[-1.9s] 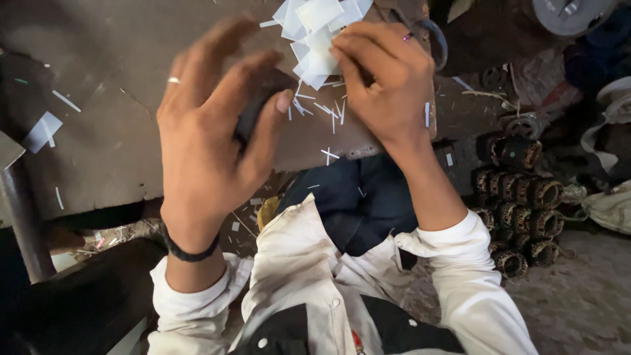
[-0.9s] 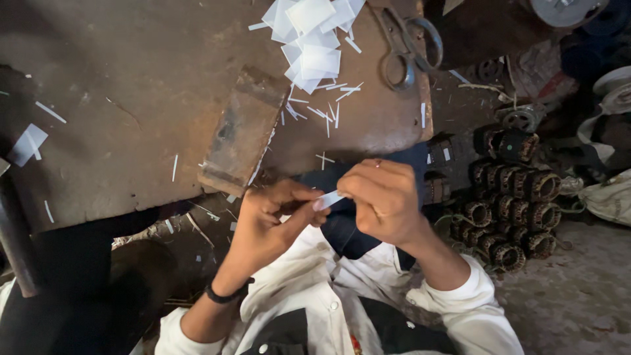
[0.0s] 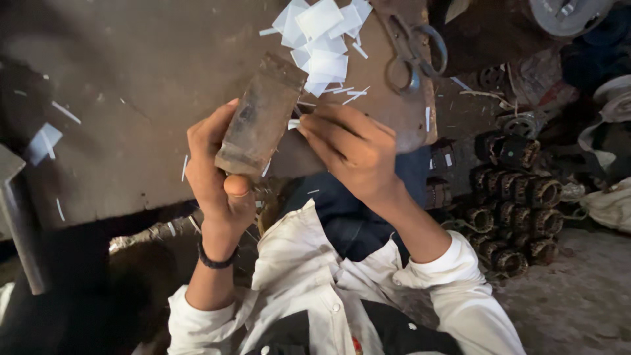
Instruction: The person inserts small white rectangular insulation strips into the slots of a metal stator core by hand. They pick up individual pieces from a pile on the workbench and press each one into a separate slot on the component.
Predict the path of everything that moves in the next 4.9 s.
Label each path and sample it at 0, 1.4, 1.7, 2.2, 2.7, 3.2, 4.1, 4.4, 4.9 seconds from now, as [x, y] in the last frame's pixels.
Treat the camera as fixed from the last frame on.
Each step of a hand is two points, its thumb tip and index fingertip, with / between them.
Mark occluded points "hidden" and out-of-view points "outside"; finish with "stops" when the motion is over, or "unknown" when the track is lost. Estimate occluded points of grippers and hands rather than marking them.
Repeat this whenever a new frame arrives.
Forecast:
metal stator core: [260, 116] [268, 92] [262, 104] [249, 127] [249, 127] [249, 127] [249, 127] [264, 103] [276, 80]
white insulation strip: [328, 67] [328, 67] [328, 67] [328, 65] [338, 149] [332, 181] [308, 144] [295, 110] [302, 101]
left hand: [242, 184]/[229, 106] [257, 143]/[239, 75] [248, 154]/[238, 92] [220, 203]/[188, 128] [323, 198]/[313, 165] [317, 190]/[315, 179] [219, 200]/[206, 147] [247, 150]/[234, 104] [261, 119]/[243, 67]
right hand: [306, 129]/[308, 117] [301, 104]/[320, 85] [335, 79]/[351, 55] [345, 77]/[346, 63] [355, 137]/[357, 127] [361, 169]/[350, 166] [322, 143]/[325, 135] [308, 116]/[310, 105] [312, 106]/[316, 94]

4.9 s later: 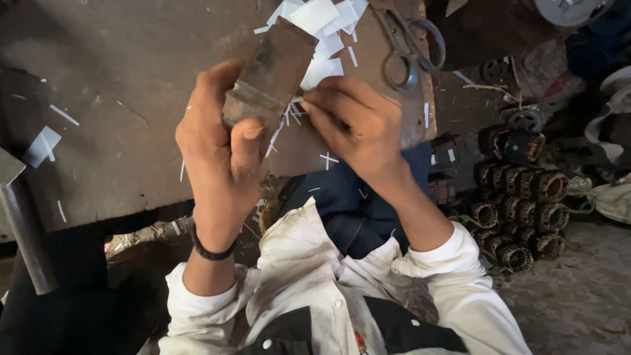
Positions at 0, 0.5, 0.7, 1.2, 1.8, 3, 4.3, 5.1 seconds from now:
metal stator core: [270, 79] [266, 75] [267, 75] [266, 75] [243, 129] [243, 129] [243, 129] [247, 118]
white insulation strip: hidden hidden hidden hidden [334, 101] [355, 152] [336, 185] [278, 124]
left hand: [253, 119]/[237, 67] [253, 107]/[241, 60] [253, 104]/[238, 61] [250, 114]/[235, 61] [215, 186]/[167, 120] [335, 182]/[338, 164] [322, 193]/[326, 179] [188, 129]/[199, 91]
right hand: [309, 104]/[312, 92] [304, 110]/[309, 91] [297, 121]/[302, 94] [297, 91]/[323, 69] [336, 144]/[345, 100] [365, 155]/[371, 150] [357, 177]/[346, 169] [288, 129]/[291, 119]

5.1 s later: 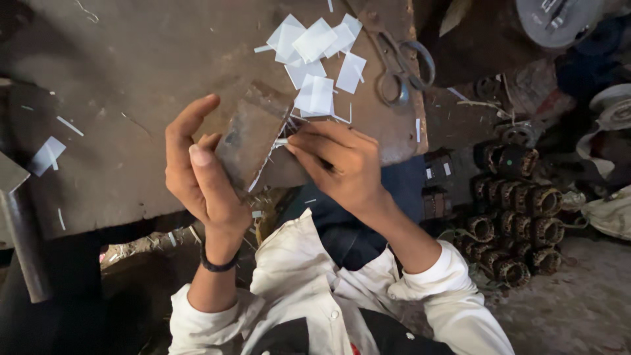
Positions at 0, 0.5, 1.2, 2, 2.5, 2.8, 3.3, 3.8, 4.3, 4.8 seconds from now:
metal stator core: [252, 136] [259, 126] [260, 122] [246, 144] stops
white insulation strip: [319, 95] [319, 95] [319, 95] [319, 95] [319, 95] [319, 95] [318, 94] [322, 184] [330, 190] [325, 208]
left hand: [198, 148]/[209, 111] [210, 123]/[217, 96] [201, 111]/[216, 85] [229, 238]/[199, 257] [319, 211]/[320, 201] [314, 201]/[316, 188] [319, 197]/[318, 184] [326, 194]/[320, 185] [319, 198]/[320, 186] [318, 209]/[325, 208]
right hand: [292, 147]/[295, 137] [288, 156]/[299, 133] [283, 133]/[309, 103] [308, 120]/[312, 97] [312, 115]/[315, 90] [309, 112]/[311, 70] [304, 114]/[307, 76] [335, 167]/[334, 154] [359, 179]/[350, 178] [339, 207]/[333, 197]

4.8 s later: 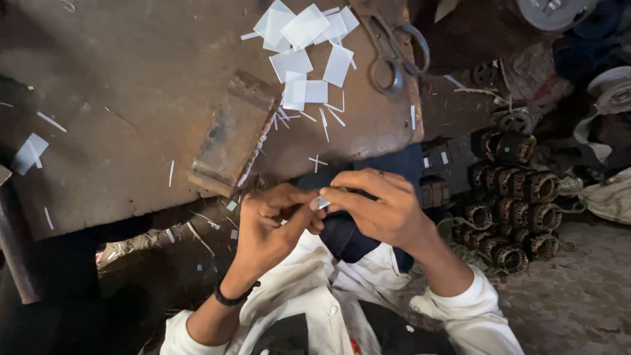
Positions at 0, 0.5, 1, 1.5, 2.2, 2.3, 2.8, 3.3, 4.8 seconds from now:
metal stator core: [234, 132] [239, 127] [243, 122] [251, 112] [251, 112] [250, 113] [256, 113] [260, 116] [250, 122]
white insulation strip: [320, 202] [322, 169] [282, 142] [277, 126] [284, 131] [278, 129] hidden hidden hidden
white insulation strip: [294, 90] [294, 90] [381, 136] [396, 165] [396, 165] [396, 165] [396, 165] [394, 167] [336, 181]
left hand: [314, 202]/[321, 200] [213, 182]/[205, 144] [232, 120]/[210, 155] [245, 107]/[223, 135] [249, 102]/[222, 84] [249, 106]/[223, 81] [245, 101]/[193, 54] [245, 81]/[201, 42] [322, 204]/[320, 177]
right hand: [335, 200]/[328, 190] [332, 164]/[338, 156] [289, 144]/[296, 136] [286, 128]/[295, 119] [293, 132]/[306, 102] [286, 125]/[305, 98] [415, 123]/[428, 122] [386, 172]/[404, 153] [354, 167]/[348, 161]

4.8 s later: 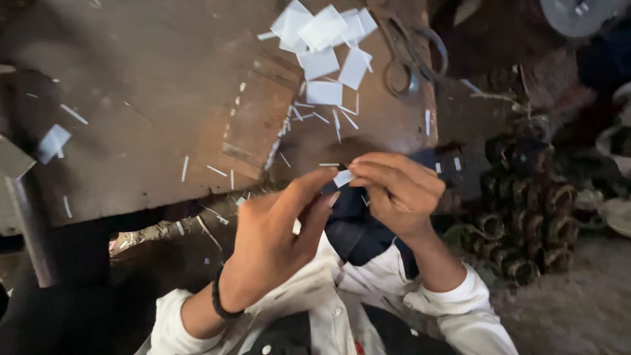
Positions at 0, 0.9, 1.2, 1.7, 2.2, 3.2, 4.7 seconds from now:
metal stator core: [260, 116] [271, 112] [271, 109] [274, 111] [275, 107] [266, 120] [278, 89]
white insulation strip: [343, 177] [294, 129] [296, 131] [296, 134] hidden hidden hidden
white insulation strip: [324, 93] [324, 93] [324, 93] [324, 93] [326, 94] [346, 194] [305, 107]
left hand: [328, 201]/[327, 174] [287, 98]/[291, 73] [278, 96]/[285, 68] [286, 101]/[287, 72] [279, 107]/[280, 70] [331, 207]/[325, 198] [271, 154]/[242, 94]
right hand: [362, 167]/[357, 160] [301, 134]/[304, 124] [297, 138]/[303, 120] [303, 141]/[313, 119] [320, 130]/[334, 88] [361, 183]/[364, 182] [307, 104]/[309, 88]

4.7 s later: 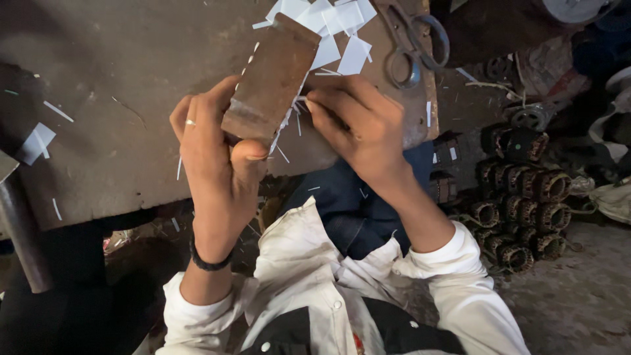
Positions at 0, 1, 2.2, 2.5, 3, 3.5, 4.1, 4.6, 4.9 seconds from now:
metal stator core: [271, 81] [272, 71] [254, 106] stops
large metal scissors: [408, 38] [408, 38] [408, 38] [408, 38] [408, 38] [408, 38] [404, 39] [416, 142] [411, 190]
white insulation strip: [354, 55] [354, 55] [333, 146] [330, 179] [343, 183] [326, 190] [324, 176] [332, 153] [348, 130]
left hand: [267, 148]/[235, 86] [259, 130]/[241, 63] [303, 193]/[303, 176] [319, 180]/[323, 176] [331, 192]/[332, 183] [319, 190]/[326, 186] [315, 167]/[326, 154] [327, 149]/[331, 134] [347, 139]/[346, 111]
right hand: [302, 95]/[303, 79] [304, 94]/[327, 69] [354, 163]/[349, 163] [354, 184]/[364, 167] [362, 174]/[362, 175] [341, 187]/[334, 174] [400, 68]/[422, 29] [411, 161]/[392, 155] [383, 242]/[376, 210]

